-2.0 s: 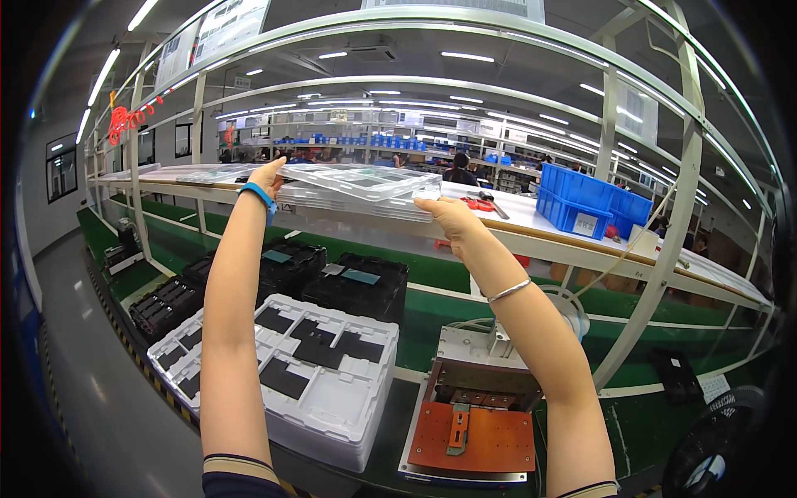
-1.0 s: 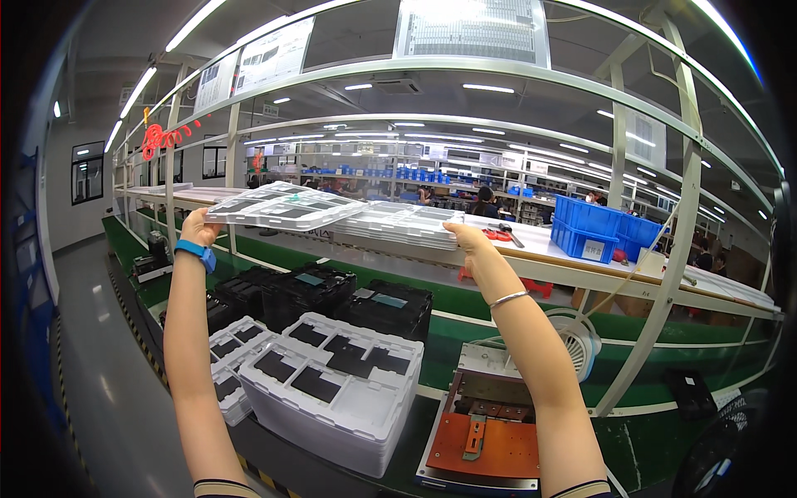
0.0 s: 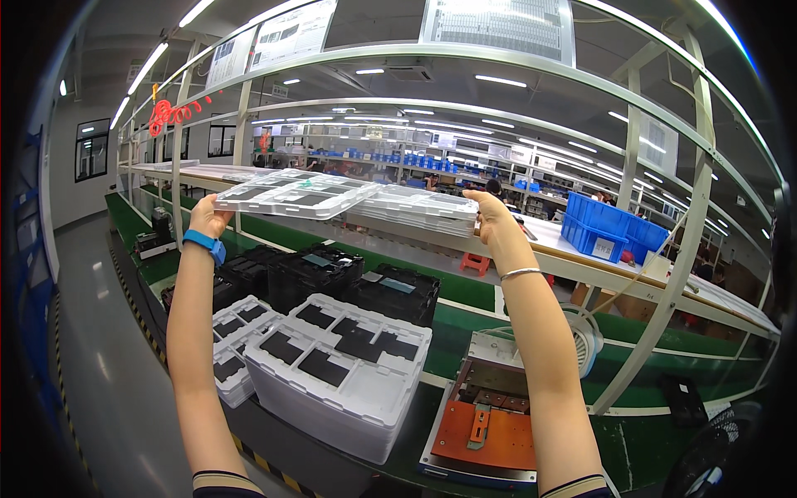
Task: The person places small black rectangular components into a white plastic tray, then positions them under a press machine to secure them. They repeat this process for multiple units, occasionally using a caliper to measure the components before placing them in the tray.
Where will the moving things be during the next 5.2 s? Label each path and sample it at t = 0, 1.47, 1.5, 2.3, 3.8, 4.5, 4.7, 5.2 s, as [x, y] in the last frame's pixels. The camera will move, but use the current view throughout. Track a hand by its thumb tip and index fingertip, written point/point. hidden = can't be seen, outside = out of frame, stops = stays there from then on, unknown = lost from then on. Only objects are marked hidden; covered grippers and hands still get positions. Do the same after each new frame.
clear plastic tray with black components: [296, 194] [365, 171] [374, 170] [417, 200] hidden hidden hidden hidden
empty clear plastic trays: [413, 202] [513, 177] [515, 176] [523, 185] [417, 200] [419, 201] [419, 200] [414, 206]
left hand: [212, 194]/[218, 192] [278, 166]/[283, 163] [287, 166]/[291, 164] [360, 168]/[339, 145] [354, 200]/[346, 183] [380, 222]/[360, 192] [385, 223]/[370, 192] [312, 299]/[316, 292]
right hand: [462, 184]/[460, 196] [556, 196]/[567, 186] [560, 198]/[573, 189] [565, 205]/[582, 200] [451, 203]/[476, 208] [464, 236]/[467, 209] [466, 232]/[473, 206] [422, 334]/[425, 326]

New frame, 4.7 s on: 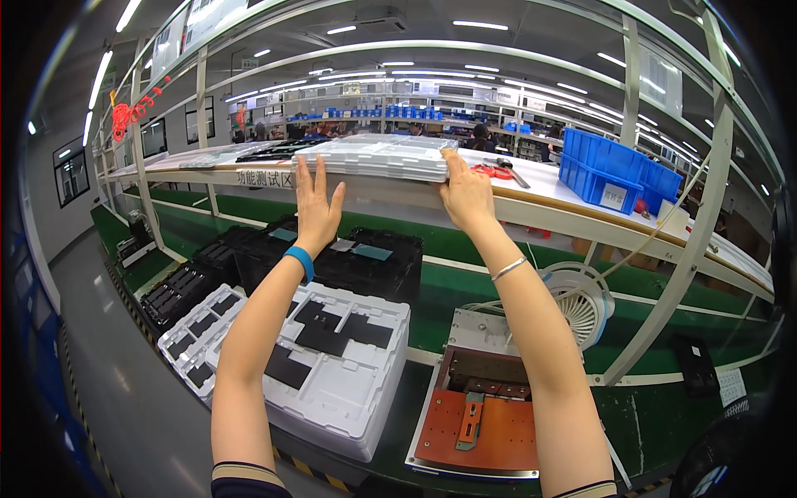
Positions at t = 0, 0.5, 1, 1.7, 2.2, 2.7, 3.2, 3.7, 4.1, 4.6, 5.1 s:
black L-shaped component: [323, 337] [323, 337] [318, 333] [336, 322] [517, 436] [490, 436] [490, 439] [493, 439] [494, 425] [494, 434] [494, 437]
left hand: [342, 185]/[319, 152] [269, 286]/[273, 277] [268, 317]/[268, 312] [252, 340]/[252, 336] [381, 407]/[390, 400] [441, 491]/[482, 455] [438, 497]/[479, 459] [446, 490]/[477, 448] [453, 477]/[478, 434] stops
right hand: [441, 184]/[446, 151] [393, 317]/[396, 307] [324, 351]/[331, 327] [356, 338]/[359, 329] [522, 442]/[526, 428] [499, 435]/[493, 420] [496, 439]/[489, 421] [498, 459]/[504, 438] [498, 447]/[505, 426] stops

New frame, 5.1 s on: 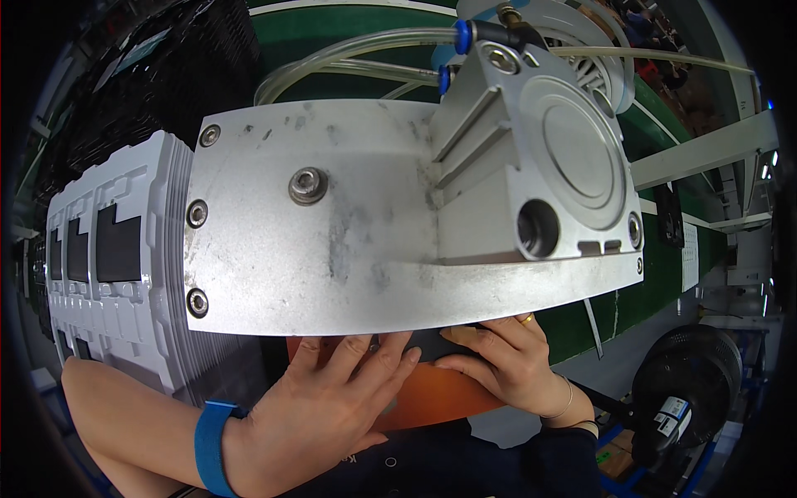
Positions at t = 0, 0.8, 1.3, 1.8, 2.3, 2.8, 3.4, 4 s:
white plastic tray: [97, 299] [97, 299] [97, 299] [97, 299] [114, 303] [118, 281] [122, 241] [52, 274]
black L-shaped component: [431, 342] [431, 331] [457, 342] [129, 392] [145, 383] [145, 383] [146, 386] [43, 272]
left hand: [380, 444]/[403, 364] [381, 437]/[404, 357] [414, 440]/[396, 404] [110, 386]/[114, 398] [48, 312]/[48, 314] [46, 279]/[58, 287] unknown
right hand: [442, 364]/[451, 335] [442, 362]/[452, 336] [469, 364]/[488, 341] [344, 455]/[334, 422] [232, 450]/[184, 430] [233, 439]/[184, 421] [227, 410]/[159, 369] [220, 389]/[163, 327]

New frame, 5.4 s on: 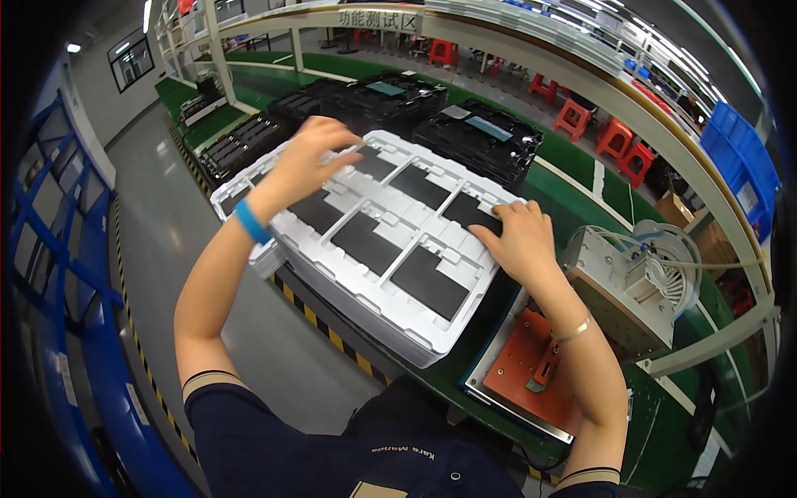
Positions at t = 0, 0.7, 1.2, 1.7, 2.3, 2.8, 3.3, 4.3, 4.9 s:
black L-shaped component: [472, 213] [532, 274] [559, 382] [557, 381] [562, 379] [569, 363] [565, 363] [563, 372] [566, 365]
black L-shaped component: [374, 163] [416, 187] [424, 210] stops
left hand: [345, 156]/[349, 141] [441, 151]/[416, 157] [529, 354]/[542, 333] [485, 428]/[537, 396] [488, 426]/[537, 393] [507, 419]/[546, 376] [505, 419]/[544, 378] unknown
right hand: [474, 233]/[496, 214] [540, 292]/[553, 271] [560, 382]/[569, 376] [556, 386]/[562, 362] [561, 383]/[572, 360] [558, 392]/[573, 372] [556, 393]/[571, 375] stops

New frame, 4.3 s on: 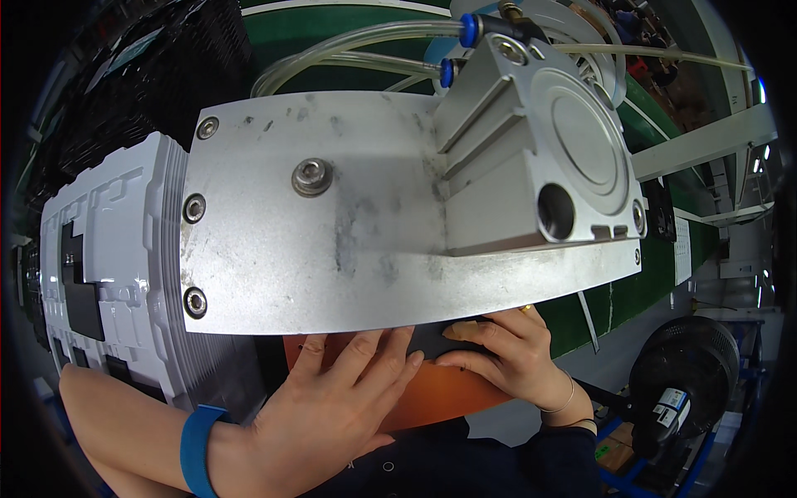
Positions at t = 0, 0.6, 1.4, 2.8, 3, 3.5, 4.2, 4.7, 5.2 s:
black L-shaped component: [431, 340] [429, 328] [286, 413] hidden [49, 268] stops
black L-shaped component: [82, 308] [82, 308] [82, 308] [469, 349] [428, 353] [424, 360] [429, 359] [429, 351] [428, 322]
right hand: [439, 365]/[452, 333] [443, 357]/[455, 335] [358, 431]/[358, 368] [492, 350]/[493, 323] [441, 342]/[443, 328] [436, 344]/[419, 316] [442, 333]/[420, 320] [444, 381]/[447, 350] [442, 357]/[448, 327]

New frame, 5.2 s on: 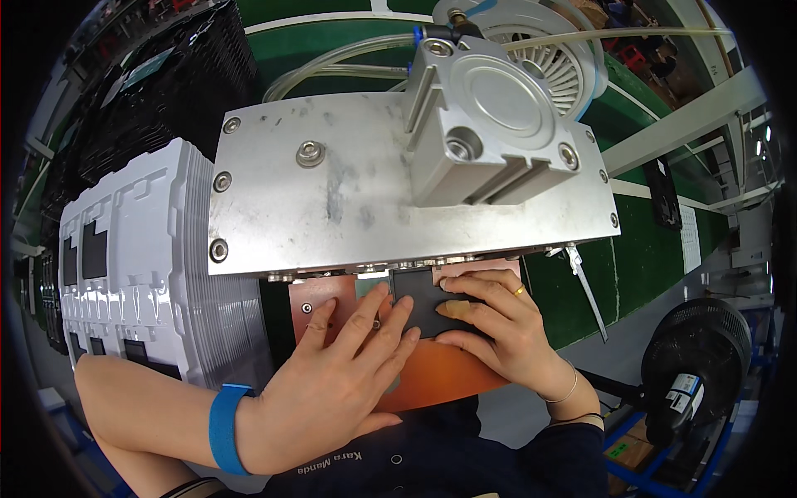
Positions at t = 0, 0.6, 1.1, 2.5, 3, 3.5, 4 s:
black L-shaped component: [427, 305] [427, 311] [427, 307] [185, 281] [397, 350] [352, 399] [156, 387]
left hand: [393, 422]/[404, 337] [391, 424]/[403, 343] [390, 421]/[403, 342] [149, 288]/[146, 312] [389, 349]/[385, 356] [339, 403]/[331, 406] [105, 373]/[124, 364]

